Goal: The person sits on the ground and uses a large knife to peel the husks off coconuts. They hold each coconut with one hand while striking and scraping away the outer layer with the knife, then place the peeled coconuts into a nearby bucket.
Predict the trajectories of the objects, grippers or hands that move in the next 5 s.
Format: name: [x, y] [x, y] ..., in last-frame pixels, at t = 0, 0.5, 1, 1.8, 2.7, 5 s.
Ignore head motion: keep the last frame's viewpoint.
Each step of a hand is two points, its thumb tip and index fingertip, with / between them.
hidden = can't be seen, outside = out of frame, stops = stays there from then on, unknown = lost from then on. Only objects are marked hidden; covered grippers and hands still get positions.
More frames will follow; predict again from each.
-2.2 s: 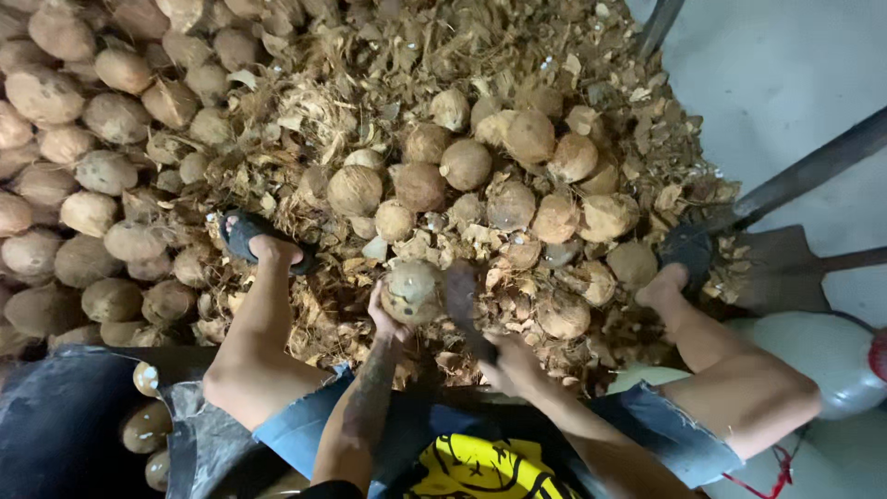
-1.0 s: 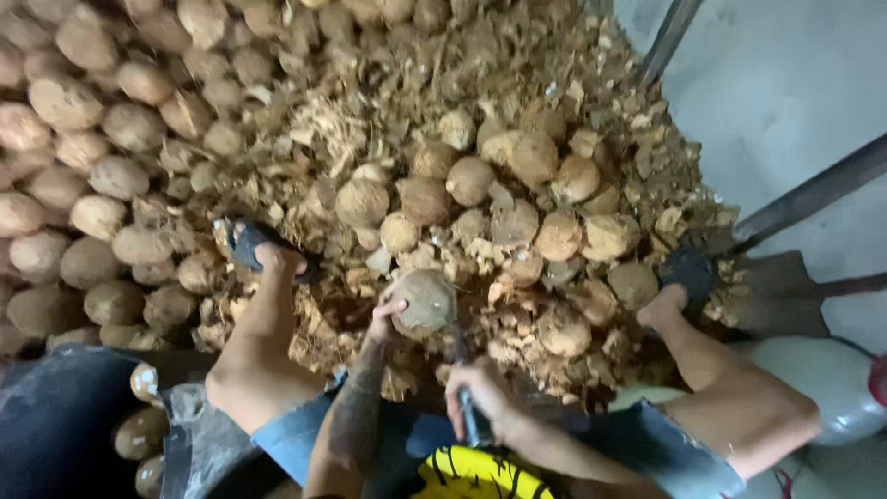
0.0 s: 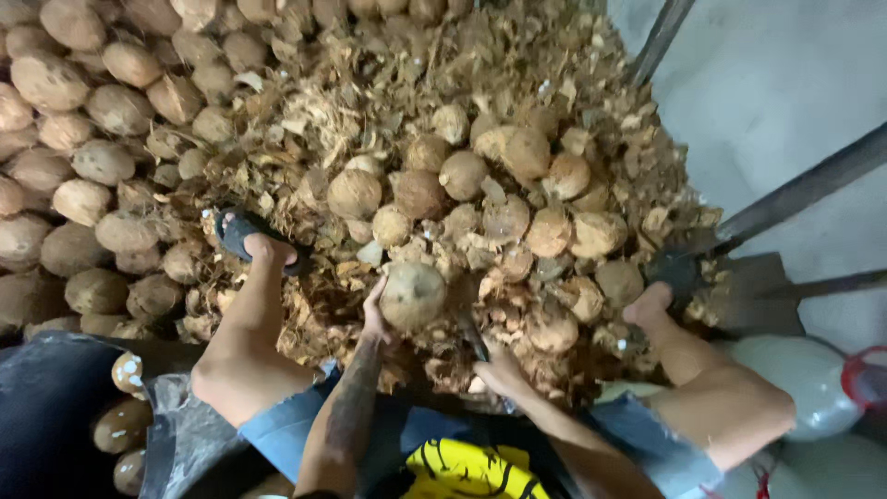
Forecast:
large curved knife: [470, 330] [458, 329] [582, 426] [487, 377] [582, 375] [498, 370]
left hand: [388, 278]/[411, 276] [386, 282]/[410, 281] [385, 283]/[411, 283] [373, 287]/[399, 283] [383, 286]/[404, 283] [381, 287]/[408, 279]
right hand: [478, 380]/[478, 377] [472, 384]/[479, 392] [489, 379]/[493, 383] [480, 391]/[482, 400] [495, 388]/[499, 382] [489, 386]/[488, 392]

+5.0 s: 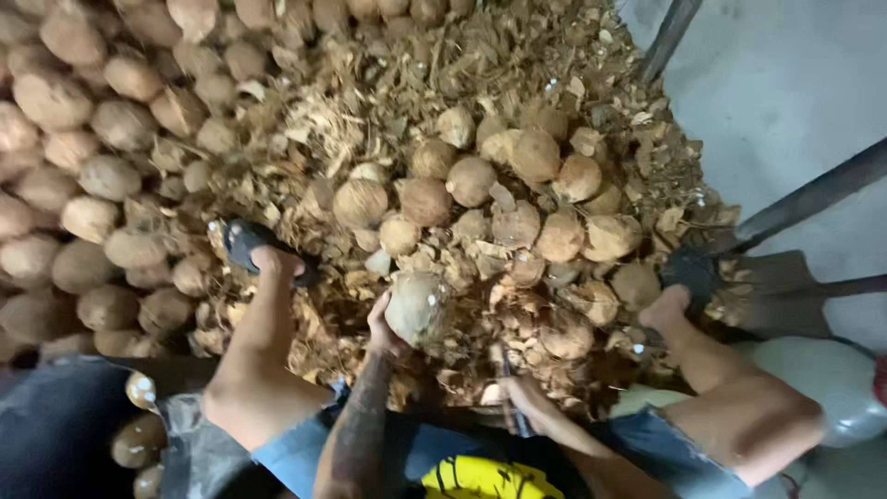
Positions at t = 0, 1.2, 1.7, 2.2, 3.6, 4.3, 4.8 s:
large curved knife: [507, 374] [507, 369] [467, 340] [558, 311] [468, 344] [505, 390] [459, 337]
left hand: [385, 293]/[412, 283] [373, 292]/[402, 279] [384, 293]/[409, 286] [394, 292]/[413, 285] [409, 298]/[414, 280] [378, 295]/[410, 282] [386, 294]/[414, 284]
right hand: [498, 391]/[498, 397] [493, 380]/[496, 397] [482, 391]/[481, 387] [489, 395]/[487, 402] [471, 382]/[487, 394] [498, 398]/[497, 402] [471, 384]/[473, 387]

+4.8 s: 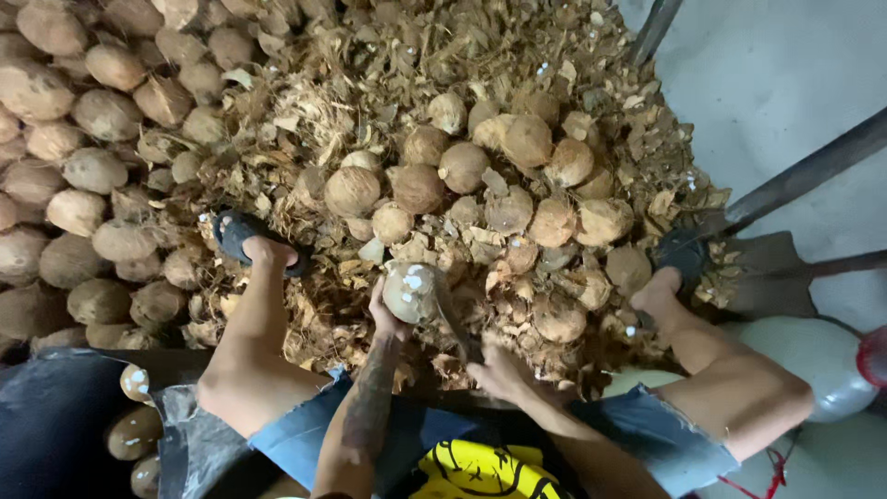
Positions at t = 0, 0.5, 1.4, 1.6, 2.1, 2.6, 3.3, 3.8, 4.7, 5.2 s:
large curved knife: [456, 323] [537, 416] [505, 318] [597, 323] [472, 333] [493, 326] [498, 317] [492, 339] [513, 319] [481, 342]
smooth coconut with white nicks: [414, 292] [407, 295] [407, 297] [414, 297] [418, 291] [413, 301] [420, 298] [432, 300] [416, 302] [415, 302]
left hand: [383, 281]/[410, 272] [376, 282]/[403, 277] [367, 286]/[399, 275] [387, 287]/[415, 281] [388, 281]/[407, 278] [377, 287]/[412, 281] [391, 285]/[415, 278] [410, 288]/[434, 288] [373, 284]/[411, 274] [378, 291]/[420, 286]
right hand: [468, 369]/[470, 372] [493, 381]/[492, 381] [497, 355]/[502, 362] [511, 353]/[546, 305] [468, 401]/[479, 437] [499, 371]/[502, 375] [490, 372]/[492, 380] [491, 394]/[499, 408] [497, 367]/[501, 376] [486, 385]/[493, 396]

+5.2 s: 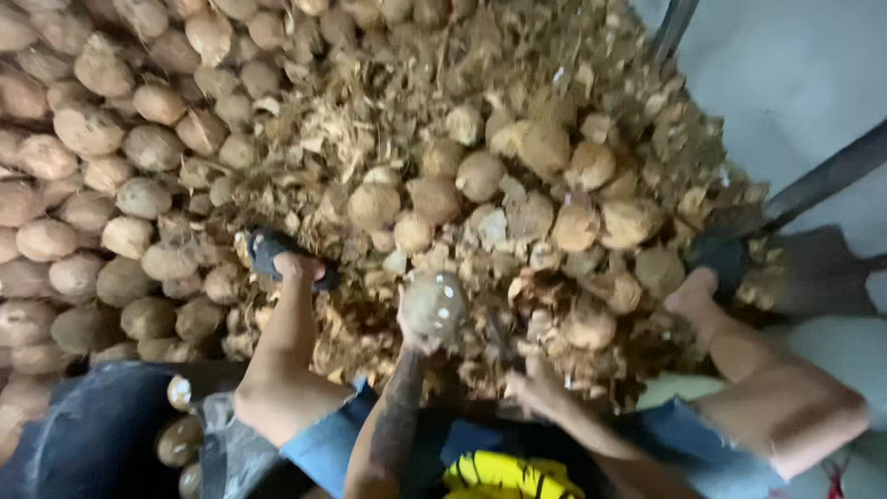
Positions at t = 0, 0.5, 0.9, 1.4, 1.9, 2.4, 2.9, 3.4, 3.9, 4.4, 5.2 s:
large curved knife: [500, 344] [477, 334] [468, 377] [471, 373] [549, 280] [528, 298] [500, 318] [510, 338] [472, 345] [464, 345] [509, 160]
smooth coconut with white nicks: [434, 305] [435, 297] [437, 300] [429, 295] [444, 284] [438, 286] [437, 289] [429, 282] [439, 293] stops
left hand: [397, 294]/[439, 289] [400, 284]/[428, 281] [408, 282]/[435, 282] [396, 280]/[427, 278] [403, 266]/[433, 264] [401, 278]/[431, 269] [401, 284]/[431, 275] [391, 287]/[420, 267] [407, 282]/[430, 275] [418, 272]/[438, 275] [419, 268]/[441, 275]
right hand: [506, 388]/[514, 399] [487, 390]/[505, 396] [490, 406]/[503, 394] [493, 404]/[498, 368] [529, 359]/[530, 365] [523, 364]/[537, 392] [497, 374]/[515, 390] [500, 373]/[504, 383] [501, 392]/[507, 376] [512, 391]/[509, 369] [514, 218]/[522, 204]

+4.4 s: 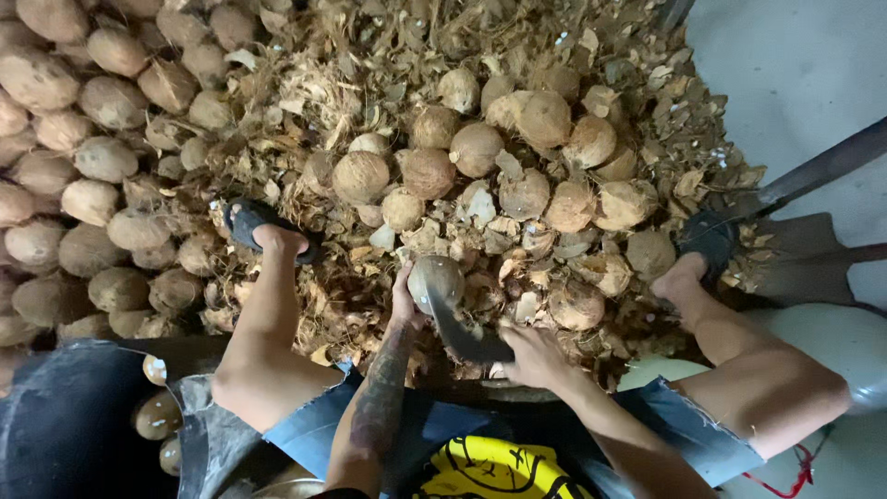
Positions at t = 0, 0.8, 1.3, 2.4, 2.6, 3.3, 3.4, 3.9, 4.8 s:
large curved knife: [460, 334] [511, 140] [502, 137] hidden hidden [476, 184] [476, 184] [501, 147] [538, 176]
smooth coconut with white nicks: [435, 283] [439, 280] [435, 274] [122, 405] [159, 379] [159, 369] stops
fibrous brown coconut: [360, 177] [360, 177] [360, 177] [360, 177] [360, 177] [360, 177] [360, 177] [360, 177] [363, 201]
left hand: [413, 257]/[434, 259] [414, 253]/[437, 259] [404, 253]/[429, 252] [93, 394]/[121, 394] [131, 362]/[156, 374] [132, 383]/[158, 379] [84, 361]/[91, 352] [283, 182]/[293, 168] [353, 187]/[340, 206]
right hand: [507, 378]/[505, 357] [514, 201]/[522, 186] [490, 196]/[496, 186] [143, 368]/[140, 367] [158, 359]/[149, 365] [163, 312]/[151, 321] [209, 258]/[194, 267] [512, 165]/[511, 156] [523, 235]/[532, 223]

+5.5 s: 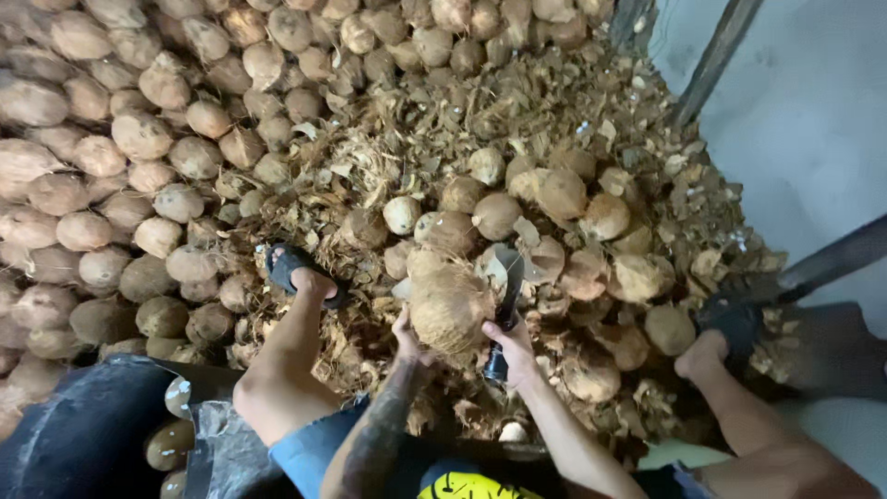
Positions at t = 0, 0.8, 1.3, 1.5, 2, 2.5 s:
large curved knife: [507, 302] [480, 382] [486, 382] [501, 397] [483, 383] [491, 384]
fibrous brown coconut: [449, 308] [443, 334] [440, 334] [447, 341] [448, 349] [454, 349]
left hand: [409, 302]/[430, 290] [411, 321]/[443, 315] [409, 323]/[444, 317] [415, 323]/[444, 317] [424, 328]/[454, 324] [431, 327]/[453, 325]
right hand: [479, 330]/[493, 321] [499, 439]/[496, 436] [500, 439]/[497, 433] [496, 438]/[509, 458] [486, 440]/[498, 462] [497, 435]/[501, 446]

